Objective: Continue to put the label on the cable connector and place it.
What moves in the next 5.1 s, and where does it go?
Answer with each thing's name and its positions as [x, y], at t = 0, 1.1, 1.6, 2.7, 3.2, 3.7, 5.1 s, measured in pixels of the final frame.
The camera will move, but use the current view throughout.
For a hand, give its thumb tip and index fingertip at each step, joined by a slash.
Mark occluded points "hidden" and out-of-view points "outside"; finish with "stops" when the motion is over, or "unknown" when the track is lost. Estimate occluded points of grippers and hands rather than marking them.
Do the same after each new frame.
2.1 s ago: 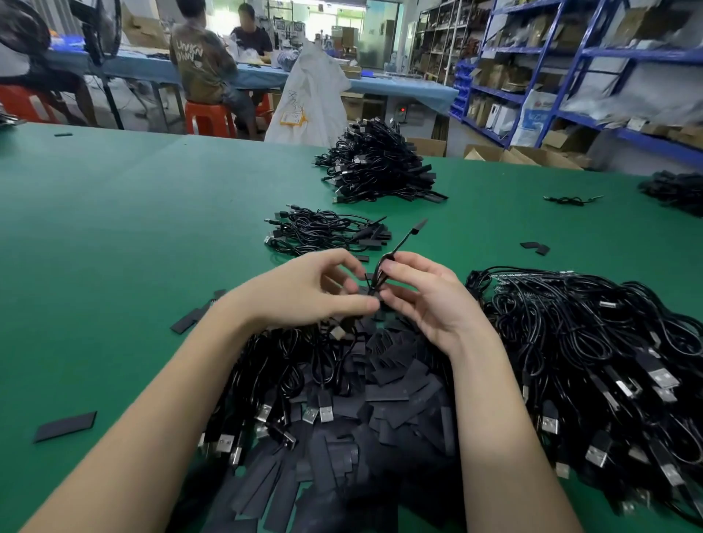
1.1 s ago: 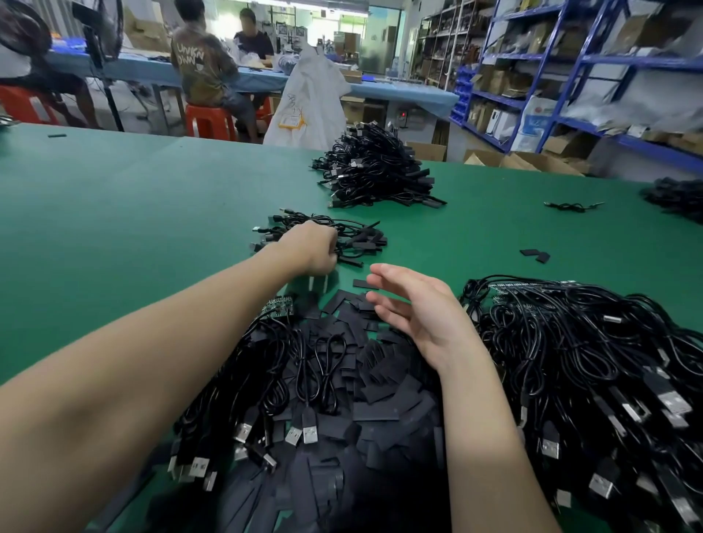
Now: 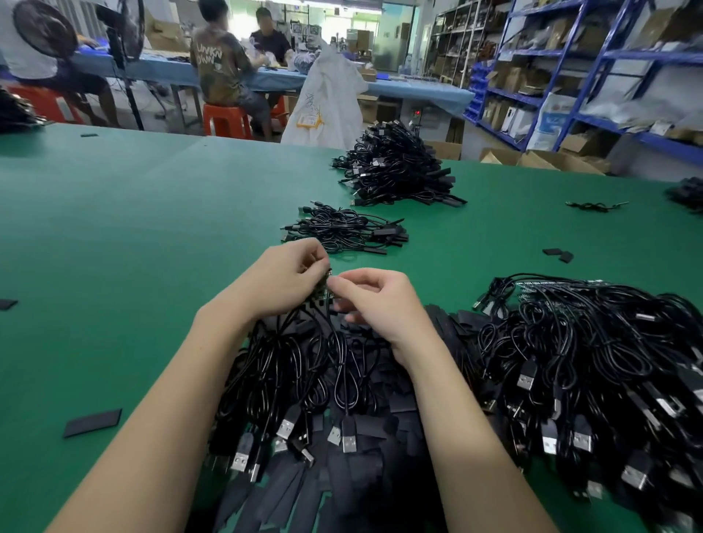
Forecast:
coiled black USB cable: [346, 363] [352, 351] [375, 336] [350, 339] [355, 337] [363, 337] [367, 338]
flat black sleeve label: hidden hidden hidden [407, 303] [395, 282] [390, 289] [432, 244]
bunch of USB cables on a green circuit board strip: [277, 368] [312, 373] [298, 372] [306, 382] stops
left hand: [326, 259]/[325, 269] [345, 225]/[327, 280] [344, 240]/[342, 257] [368, 276]/[366, 275] [374, 274]/[372, 273] [386, 274]/[381, 270] [393, 274]/[400, 272]
right hand: [328, 281]/[333, 285] [345, 280]/[347, 279] [397, 252]/[396, 254] [393, 312]/[386, 307] [392, 288]/[384, 297] [380, 297]/[371, 308] [427, 251]/[422, 241]

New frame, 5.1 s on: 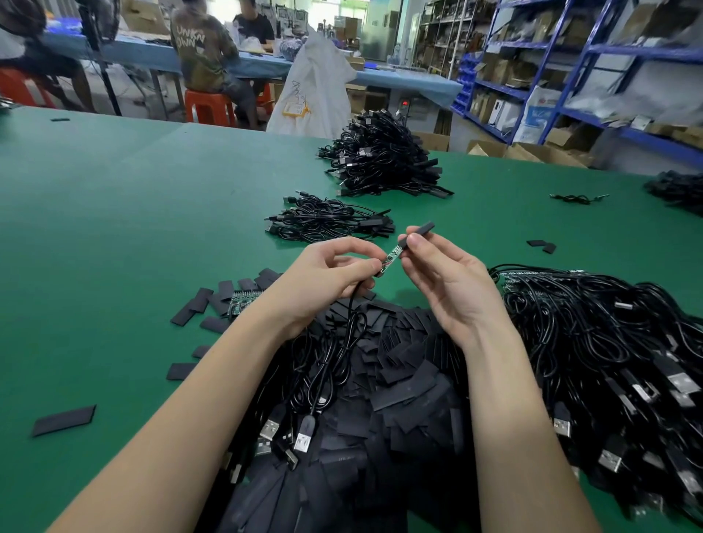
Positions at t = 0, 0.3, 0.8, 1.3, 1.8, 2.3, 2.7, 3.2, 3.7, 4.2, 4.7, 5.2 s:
coiled black USB cable: [351, 330] [349, 331] [352, 329] [357, 328] [354, 326] [356, 326] [355, 325] [357, 302] [368, 290] [393, 263] [344, 189] [336, 208]
flat black sleeve label: [417, 234] [413, 243] [399, 249] [399, 247] [395, 247] [392, 250] [388, 249] [419, 220] [417, 190] [468, 198] hidden hidden
left hand: [379, 265]/[385, 263] [375, 267]/[383, 266] [376, 263]/[376, 264] [379, 272]/[376, 263] [379, 266]/[375, 262] [379, 273]/[373, 262] [376, 268]/[369, 261] [387, 251]/[387, 260] [391, 222]/[392, 231] [402, 275]/[384, 251] [346, 190]/[355, 190] [334, 200]/[334, 202]
right hand: [412, 241]/[407, 231] [408, 251]/[399, 242] [393, 257]/[389, 248] [394, 251]/[388, 243] [395, 247]/[397, 227] [391, 249]/[396, 227] [388, 247]/[389, 227] [447, 222]/[432, 227] [379, 251]/[380, 242] [417, 231]/[417, 229] [418, 240]/[414, 235] [404, 247]/[396, 244]

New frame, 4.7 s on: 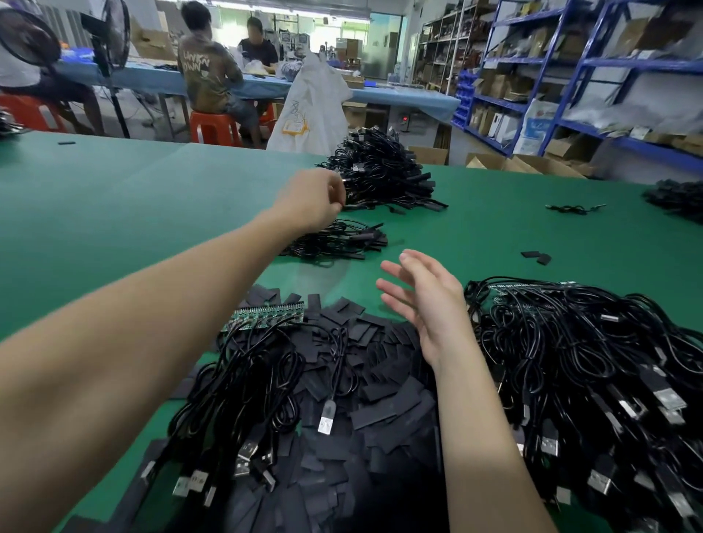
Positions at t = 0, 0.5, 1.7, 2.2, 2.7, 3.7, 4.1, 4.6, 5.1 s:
coiled black USB cable: [333, 204] [326, 223] hidden hidden hidden hidden hidden hidden hidden
coiled black USB cable: [339, 357] [339, 357] [352, 365] [356, 366] [359, 365] [275, 349] [282, 346] [273, 359] [273, 351]
bunch of USB cables on a green circuit board strip: [247, 387] [247, 387] [252, 388] [264, 387] [273, 385] [253, 392] [265, 397] stops
left hand: [334, 206]/[343, 206] [323, 216]/[324, 218] [317, 242]/[286, 288] [315, 231]/[302, 285] [315, 236]/[306, 285] [294, 256]/[270, 299] [360, 268]/[354, 265] [327, 275]/[327, 266] [343, 278]/[333, 268]
right hand: [403, 254]/[401, 249] [390, 261]/[382, 258] [306, 289]/[313, 290] [314, 294]/[316, 292] [316, 298]/[317, 294] [354, 237]/[354, 233] [354, 248]/[357, 249] [332, 320]/[326, 315] [362, 270]/[360, 258]

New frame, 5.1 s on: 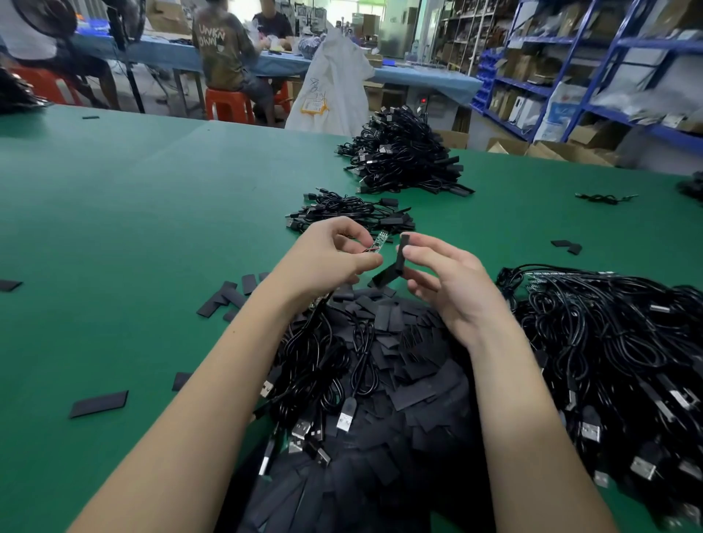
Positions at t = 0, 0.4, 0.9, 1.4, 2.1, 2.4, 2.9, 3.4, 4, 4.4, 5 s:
coiled black USB cable: [311, 327] [317, 327] [319, 328] [319, 329] [325, 319] [323, 319] [314, 326] [313, 330] [319, 333] stops
flat black sleeve label: [402, 253] [415, 245] [425, 231] [408, 244] [421, 234] [422, 234] [425, 235] [425, 236] [418, 237] [414, 236] [407, 233]
left hand: [381, 258]/[371, 249] [394, 266]/[384, 254] [398, 273]/[387, 262] [393, 271]/[386, 259] [391, 257]/[386, 252] [399, 253]/[390, 249] [396, 248]/[392, 247] [399, 252]/[395, 253] [398, 251]/[392, 248] [399, 252]/[393, 253] [393, 254]/[387, 252]
right hand: [400, 252]/[398, 239] [415, 245]/[413, 232] [425, 234]/[426, 223] [408, 244]/[408, 233] [421, 236]/[422, 228] [423, 234]/[425, 227] [421, 234]/[419, 225] [423, 233]/[415, 229] [413, 231]/[420, 217] [409, 233]/[416, 216] [403, 236]/[411, 214]

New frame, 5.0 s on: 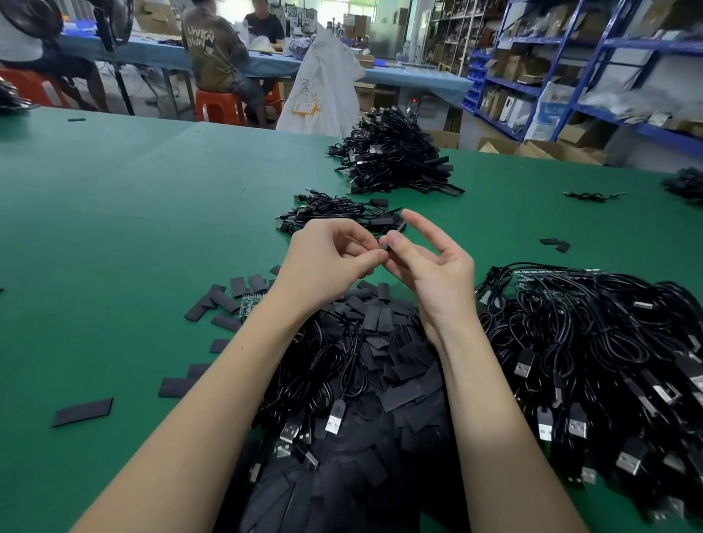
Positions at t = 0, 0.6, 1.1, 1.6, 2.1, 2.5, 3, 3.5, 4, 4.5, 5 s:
coiled black USB cable: [308, 335] [308, 336] [307, 334] [315, 315] [356, 189] [356, 241] [340, 242] [340, 242] [340, 242] [340, 242] hidden
flat black sleeve label: [394, 234] [397, 239] [396, 240] [407, 231] [411, 193] [401, 248] [395, 249] stops
coiled black USB cable: [353, 360] [353, 360] [353, 360] [353, 360] [353, 360] [353, 360] [353, 360] [353, 358] [354, 361] [344, 361] [364, 329]
bunch of USB cables on a green circuit board strip: [300, 376] [300, 376] [300, 376] [300, 376] [300, 376] [300, 376] [290, 364] [289, 369] [293, 371] stops
left hand: [381, 255]/[375, 253] [387, 258]/[375, 256] [386, 259]/[376, 258] [363, 269]/[360, 281] [363, 185]/[365, 184] [355, 220]/[348, 223] [319, 231]/[314, 252] [320, 220]/[297, 272] [322, 214]/[306, 267] [324, 205]/[327, 265] [357, 232]/[355, 248]
right hand: [390, 237]/[399, 215] [390, 234]/[401, 217] [390, 236]/[400, 215] [425, 216]/[428, 218] [449, 223]/[432, 227] [424, 235]/[410, 236] [326, 294]/[298, 290] [320, 268]/[316, 265] [321, 272]/[324, 272] [325, 272]/[325, 270] [374, 247]/[373, 247]

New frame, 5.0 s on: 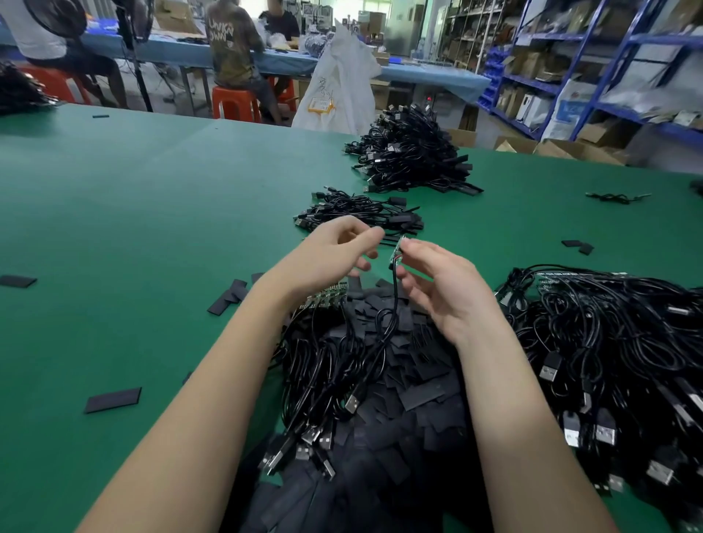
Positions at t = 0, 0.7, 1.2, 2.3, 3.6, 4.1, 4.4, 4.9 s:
coiled black USB cable: [384, 327] [372, 312] [372, 313] [378, 322] [385, 326] stops
flat black sleeve label: hidden hidden hidden [403, 272] [447, 236] [446, 233] [448, 235] [454, 233]
left hand: [379, 231]/[376, 246] [370, 245]/[373, 239] [368, 245]/[374, 240] [380, 251]/[387, 246] [416, 267]/[416, 257] stops
right hand: [396, 245]/[395, 246] [408, 303]/[406, 297] [405, 310]/[404, 298] [379, 282]/[395, 275] [444, 236]/[451, 236] [442, 237]/[438, 229] [440, 232]/[440, 231] [447, 232]/[449, 233]

